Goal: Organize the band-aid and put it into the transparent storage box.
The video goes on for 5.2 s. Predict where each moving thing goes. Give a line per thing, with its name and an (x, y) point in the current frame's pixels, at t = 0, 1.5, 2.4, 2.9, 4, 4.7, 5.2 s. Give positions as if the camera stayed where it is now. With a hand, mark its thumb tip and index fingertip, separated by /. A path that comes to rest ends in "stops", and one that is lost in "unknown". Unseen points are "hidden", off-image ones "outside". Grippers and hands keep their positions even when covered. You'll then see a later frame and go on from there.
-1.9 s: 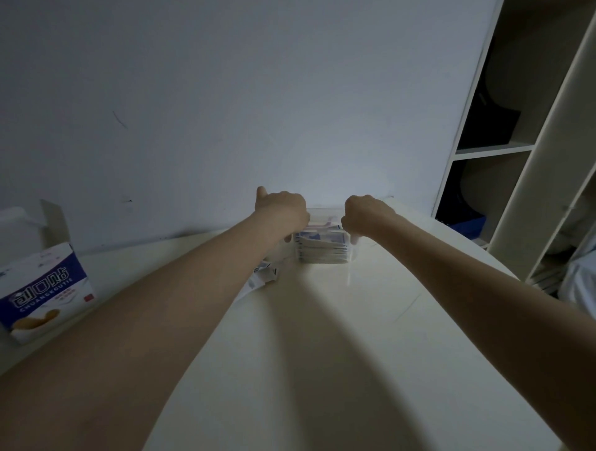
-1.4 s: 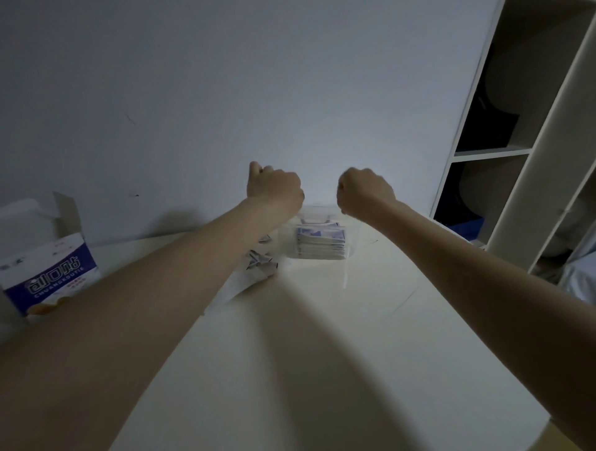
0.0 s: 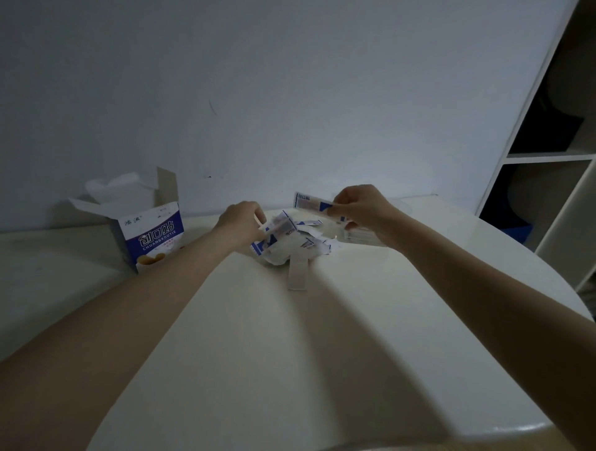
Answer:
bunch of blue-and-white wrapped band-aids: (317, 205) (299, 233) (324, 251) (319, 232) (322, 253) stops
left hand: (261, 233)/(262, 221) (289, 238)/(291, 237) (289, 262)/(294, 252) (286, 237)/(285, 241) (260, 240)/(261, 239) (290, 236)/(294, 247) (300, 230)/(299, 243)
right hand: (329, 214)/(334, 214) (304, 230)/(301, 229) (338, 255)/(345, 261) (312, 230)/(313, 234) (327, 257)/(333, 261) (317, 251)/(314, 247) (323, 249)/(329, 258)

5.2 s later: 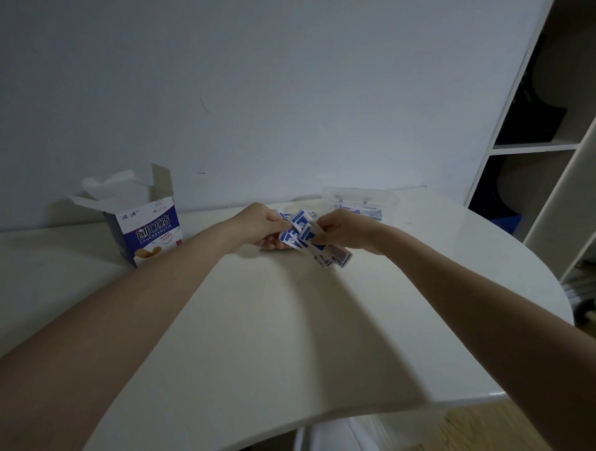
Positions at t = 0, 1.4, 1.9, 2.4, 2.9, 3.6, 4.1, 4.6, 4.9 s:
bunch of blue-and-white wrapped band-aids: (315, 239) (338, 187) (358, 192) (360, 202) stops
bunch of blue-and-white wrapped band-aids: hidden hidden hidden hidden hidden hidden (292, 235) (295, 264) (309, 260)
left hand: (291, 222)/(290, 233) (313, 187)/(311, 178) (328, 187)/(332, 184) (330, 192)/(333, 191) (334, 196)/(337, 196) (274, 244)/(270, 233) (276, 217)/(270, 220) (276, 242)/(271, 236) (259, 227)/(253, 230)
right hand: (313, 239)/(319, 247) (357, 188)/(357, 187) (381, 192)/(376, 189) (387, 195)/(383, 193) (388, 195)/(386, 194) (290, 244)/(289, 229) (303, 254)/(299, 225) (288, 257)/(290, 239) (289, 254)/(290, 245)

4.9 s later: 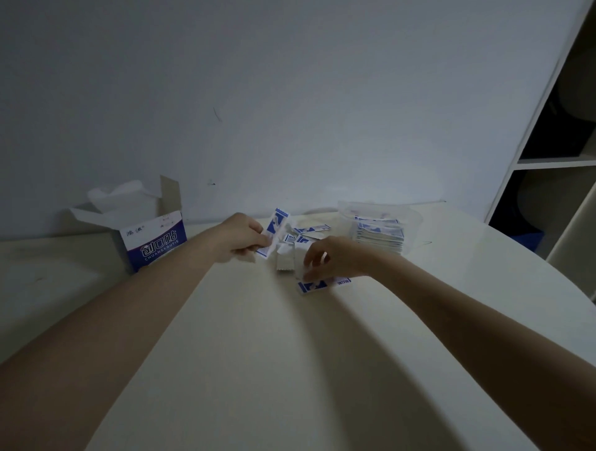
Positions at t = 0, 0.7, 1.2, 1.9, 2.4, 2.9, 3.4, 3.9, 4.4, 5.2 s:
bunch of blue-and-white wrapped band-aids: (324, 282) (335, 286) (328, 247) (345, 236) (359, 272) (374, 266) (346, 248) (336, 252) (329, 249) (332, 273)
left hand: (271, 244)/(264, 248) (311, 269)/(298, 257) (284, 229)/(279, 235) (305, 281)/(307, 266) (321, 266)/(318, 262) (344, 290)/(352, 272) (306, 268)/(302, 249) (300, 262)/(292, 267) (296, 236)/(307, 222) (310, 275)/(310, 264)
right hand: (303, 276)/(304, 265) (325, 292)/(328, 277) (332, 247)/(338, 250) (342, 237)/(334, 228) (355, 273)/(349, 277) (367, 266)/(364, 272) (350, 232)/(347, 234) (344, 251)/(348, 258) (328, 249)/(335, 254) (351, 276)/(353, 272)

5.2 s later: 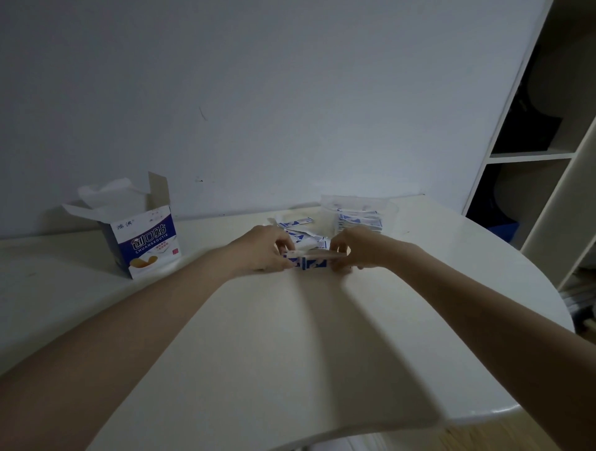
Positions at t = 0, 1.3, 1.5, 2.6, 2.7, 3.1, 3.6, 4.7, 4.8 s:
bunch of blue-and-white wrapped band-aids: (312, 259) (358, 194) (361, 203) (359, 211) stops
bunch of blue-and-white wrapped band-aids: hidden hidden hidden (290, 249) (295, 248) (289, 239) (305, 247) (311, 236) (327, 240)
left hand: (293, 263)/(294, 253) (332, 193)/(334, 191) (331, 201)/(334, 201) (286, 256)/(271, 254) (291, 256)/(276, 257) (269, 240)/(269, 246) (258, 241)/(264, 238) (287, 212)/(294, 214) (295, 228)/(302, 231)
right hand: (332, 263)/(335, 260) (380, 193)/(376, 193) (384, 204)/(377, 201) (297, 256)/(282, 243) (298, 250)/(287, 244) (301, 230)/(295, 228) (313, 247)/(311, 241) (310, 225)/(304, 217) (329, 229)/(322, 227)

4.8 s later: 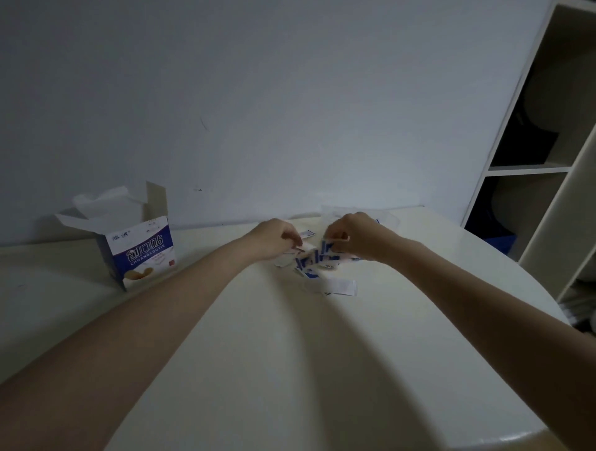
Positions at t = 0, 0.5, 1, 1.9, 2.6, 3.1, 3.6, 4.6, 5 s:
bunch of blue-and-white wrapped band-aids: (328, 253) (328, 265) (346, 248) (318, 268) (321, 255) (361, 217) (362, 225) stops
left hand: (296, 240)/(303, 243) (319, 287)/(317, 271) (289, 269)/(285, 263) (305, 278)/(306, 269) (297, 250)/(300, 245) (336, 204)/(337, 200) (332, 212)/(333, 221) (285, 254)/(284, 243) (274, 266)/(277, 260)
right hand: (331, 242)/(323, 239) (333, 266)/(332, 264) (335, 240)/(342, 245) (328, 272)/(335, 267) (340, 255)/(342, 264) (382, 211)/(381, 207) (389, 222)/(387, 221) (308, 277)/(317, 257) (308, 271)/(305, 260)

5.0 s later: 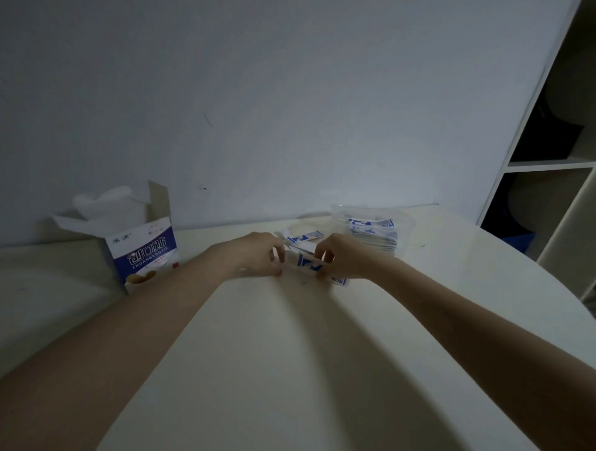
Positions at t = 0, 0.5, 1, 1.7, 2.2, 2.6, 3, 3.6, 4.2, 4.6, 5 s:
bunch of blue-and-white wrapped band-aids: (321, 269) (326, 273) (326, 288) (311, 258) (320, 244) (337, 228) (327, 224) (311, 241) (317, 235) (310, 250) (309, 261)
left hand: (281, 269)/(284, 262) (283, 271)/(284, 259) (279, 276)/(267, 270) (298, 250)/(302, 258) (314, 254)/(314, 250) (290, 244)/(280, 252) (288, 239)/(281, 247) (289, 246)/(286, 242) (296, 219)/(305, 232) (311, 258)/(311, 263) (301, 280)/(290, 278)
right hand: (318, 274)/(314, 262) (331, 272)/(318, 265) (343, 284)/(340, 282) (323, 253)/(320, 254) (329, 243)/(329, 252) (345, 231)/(346, 235) (328, 238)/(330, 236) (331, 242)/(324, 239) (327, 238)/(331, 237) (317, 251)/(313, 243) (316, 274)/(316, 265)

